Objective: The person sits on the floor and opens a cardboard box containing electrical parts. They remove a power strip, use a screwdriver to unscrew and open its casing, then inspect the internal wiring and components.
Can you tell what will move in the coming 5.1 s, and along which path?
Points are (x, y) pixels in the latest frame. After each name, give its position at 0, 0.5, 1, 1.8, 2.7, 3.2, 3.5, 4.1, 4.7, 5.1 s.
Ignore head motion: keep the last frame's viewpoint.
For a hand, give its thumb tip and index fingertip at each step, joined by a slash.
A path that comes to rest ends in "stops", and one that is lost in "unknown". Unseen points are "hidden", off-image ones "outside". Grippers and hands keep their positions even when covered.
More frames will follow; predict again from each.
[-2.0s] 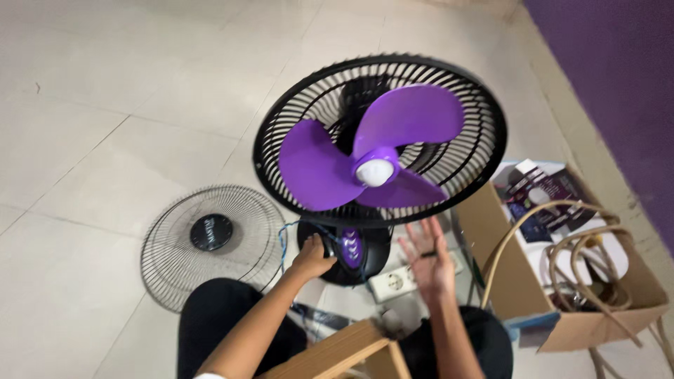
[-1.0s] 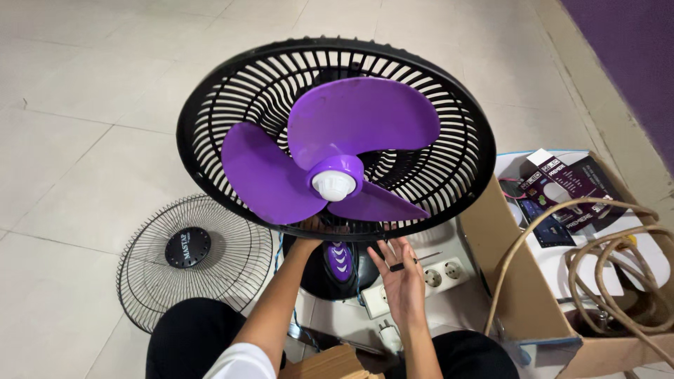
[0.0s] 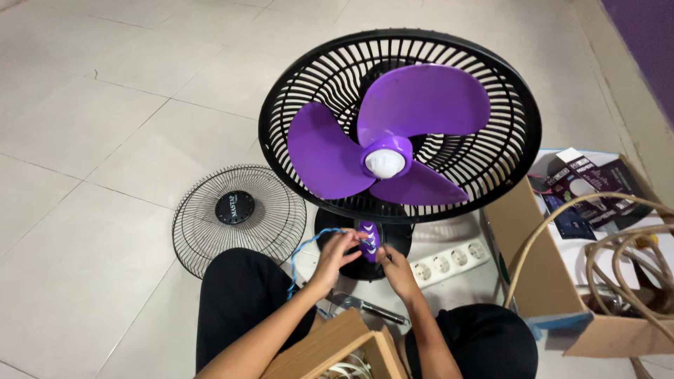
white power strip with blue twisted cord: (448, 262) (448, 262) (430, 284) (480, 275) (644, 321) (666, 312) (631, 303) (614, 320) outside (598, 356)
black-handled screwdriver: (419, 245) (416, 247) (442, 276) (504, 346) outside outside (660, 354) (667, 367) outside outside
left hand: (348, 236)/(357, 238) (371, 271)/(371, 253) (397, 324)/(389, 281) (405, 313)/(406, 263) (338, 273)/(324, 236) (337, 281)/(330, 288) (360, 301)/(372, 298) (422, 287)/(469, 299) (419, 307)/(430, 306) (514, 352)/(527, 352)
right hand: (380, 250)/(377, 257) (406, 246)/(399, 254) (375, 257)/(367, 266) (477, 324)/(491, 333) (589, 332)/(654, 370) (605, 323)/(672, 357) (596, 328)/(636, 337) (618, 353)/(630, 343) outside/(664, 376) (614, 375)/(624, 359)

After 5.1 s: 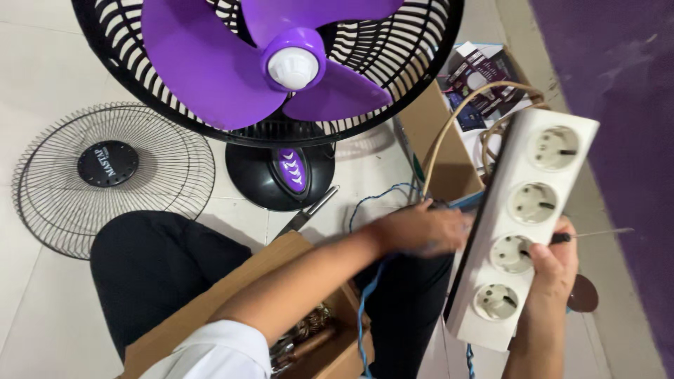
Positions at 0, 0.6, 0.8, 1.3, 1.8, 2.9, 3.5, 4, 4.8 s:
white power strip with blue twisted cord: (521, 230) (481, 208) (483, 206) (334, 236) (278, 230) stops
black-handled screwdriver: (574, 236) (531, 208) (530, 212) (375, 222) (358, 263) (333, 310) (327, 307) (317, 301) (317, 295)
left hand: (453, 243)/(462, 240) (484, 372)/(497, 371) outside (280, 202)/(348, 204) (245, 217)/(298, 212) (250, 210)/(300, 203) (251, 211)/(300, 203) (249, 212)/(297, 205) (244, 209)/(294, 203)
right hand: (540, 244)/(545, 229) (503, 216)/(504, 214) (501, 215)/(502, 214) (354, 241)/(368, 225) (360, 263)/(349, 262) (339, 313)/(343, 309) (339, 307)/(355, 303) (323, 315)/(347, 302) (329, 295)/(346, 292)

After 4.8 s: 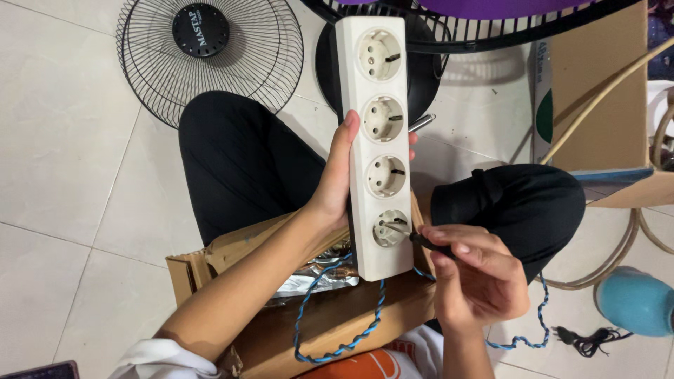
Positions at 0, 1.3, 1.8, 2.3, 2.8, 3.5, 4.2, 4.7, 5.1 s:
white power strip with blue twisted cord: (379, 147) (367, 149) (365, 148) (367, 147) stops
black-handled screwdriver: (421, 240) (402, 232) (400, 227) (400, 226) (398, 229) (401, 232) stops
left hand: (348, 110)/(402, 120) (334, 109)/(387, 118) (333, 108)/(387, 116) (334, 106)/(387, 114) (335, 109)/(389, 116) (337, 110)/(390, 117) stops
right hand: (437, 244)/(462, 248) (424, 238)/(434, 236) (424, 234)/(434, 230) (419, 234)/(436, 228) (411, 244)/(431, 235) (414, 236)/(435, 235) (410, 255)/(433, 247) (414, 257)/(430, 249) (412, 262)/(428, 247)

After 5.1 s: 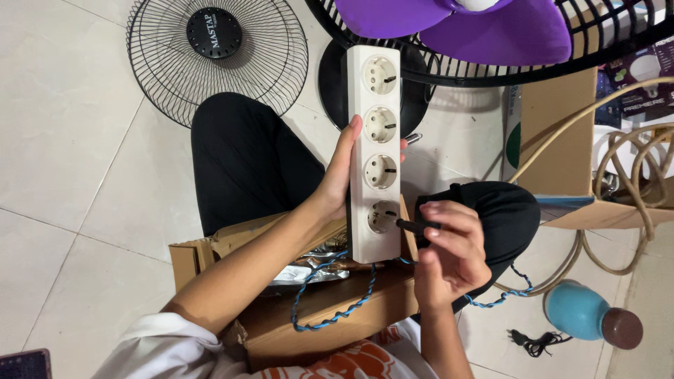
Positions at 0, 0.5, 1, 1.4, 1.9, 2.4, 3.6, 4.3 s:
black-handled screwdriver: (405, 224) (405, 230) (405, 229) (408, 226) (413, 226) (411, 226) (432, 230) (454, 230)
right hand: (417, 246)/(430, 234) (409, 243)/(428, 234) (406, 238)/(435, 231) (415, 239)/(437, 233) (416, 233)/(439, 230) (418, 232)/(439, 231) (437, 234)/(452, 232) (453, 237)/(454, 221)

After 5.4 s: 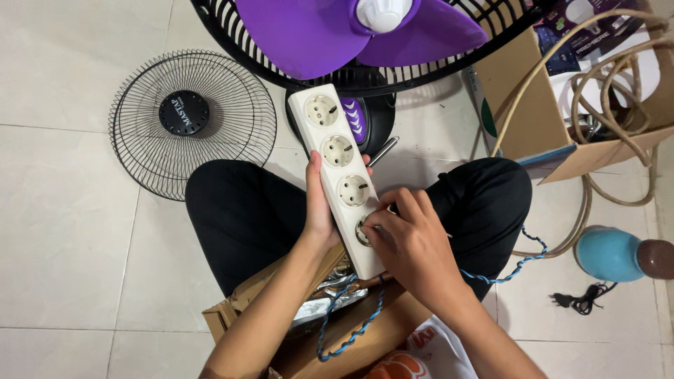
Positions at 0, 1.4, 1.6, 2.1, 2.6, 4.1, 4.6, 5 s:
white power strip with blue twisted cord: (343, 179) (319, 193) (324, 193) (326, 197) (329, 198) (297, 192) (287, 195) (280, 189)
black-handled screwdriver: (444, 234) hidden hidden (409, 148) (424, 138) (394, 192) (453, 225) (524, 236)
steel kitchen knife: (381, 153) (381, 153) (381, 153) (370, 170) hidden (420, 147) stops
left hand: (309, 153)/(355, 148) (270, 171)/(326, 152) (275, 170)/(331, 151) (277, 172)/(334, 155) (282, 172)/(338, 156) (227, 191)/(275, 161) (209, 195)/(261, 165) (207, 190)/(260, 159)
right hand: (367, 232)/(370, 224) (401, 162)/(404, 161) (395, 155)/(395, 155) (386, 160)/(381, 160) (438, 155)/(439, 150) (353, 236)/(381, 194) (433, 231)/(436, 226) (507, 260)/(516, 244)

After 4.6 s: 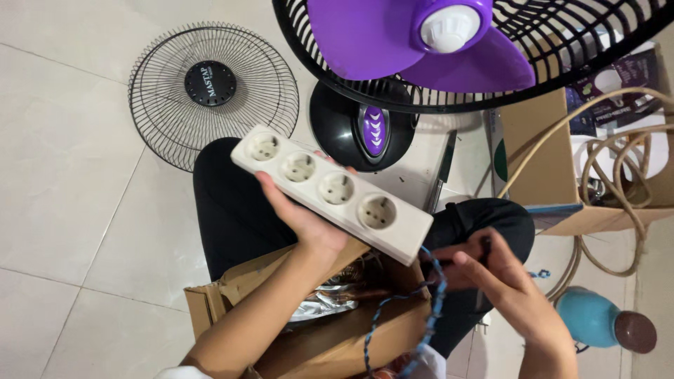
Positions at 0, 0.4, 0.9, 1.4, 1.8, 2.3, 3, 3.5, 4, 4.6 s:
white power strip with blue twisted cord: (331, 193) (325, 186) (416, 244) (439, 273) (415, 275) (413, 276) (417, 280) (433, 286) (438, 291) (436, 296)
black-handled screwdriver: (484, 258) (544, 283) (587, 318) (532, 272) (447, 248) (439, 234) (444, 235) (472, 227) (464, 234) (466, 225)
left hand: (256, 177)/(312, 158) (257, 171)/(312, 152) (349, 208)/(418, 197) (385, 250)/(433, 221) (356, 221)/(423, 225) (355, 219)/(419, 222) (368, 221)/(430, 229) (396, 225)/(410, 194) (388, 216)/(412, 194) (389, 215)/(410, 194)
right hand: (464, 259)/(465, 254) (522, 303)/(535, 289) (570, 316)/(603, 320) (561, 280)/(522, 266) (449, 242)/(452, 244) (440, 236)/(479, 233) (447, 226)/(467, 219) (460, 223)/(511, 233) (474, 235)/(510, 237) (472, 228)/(509, 223)

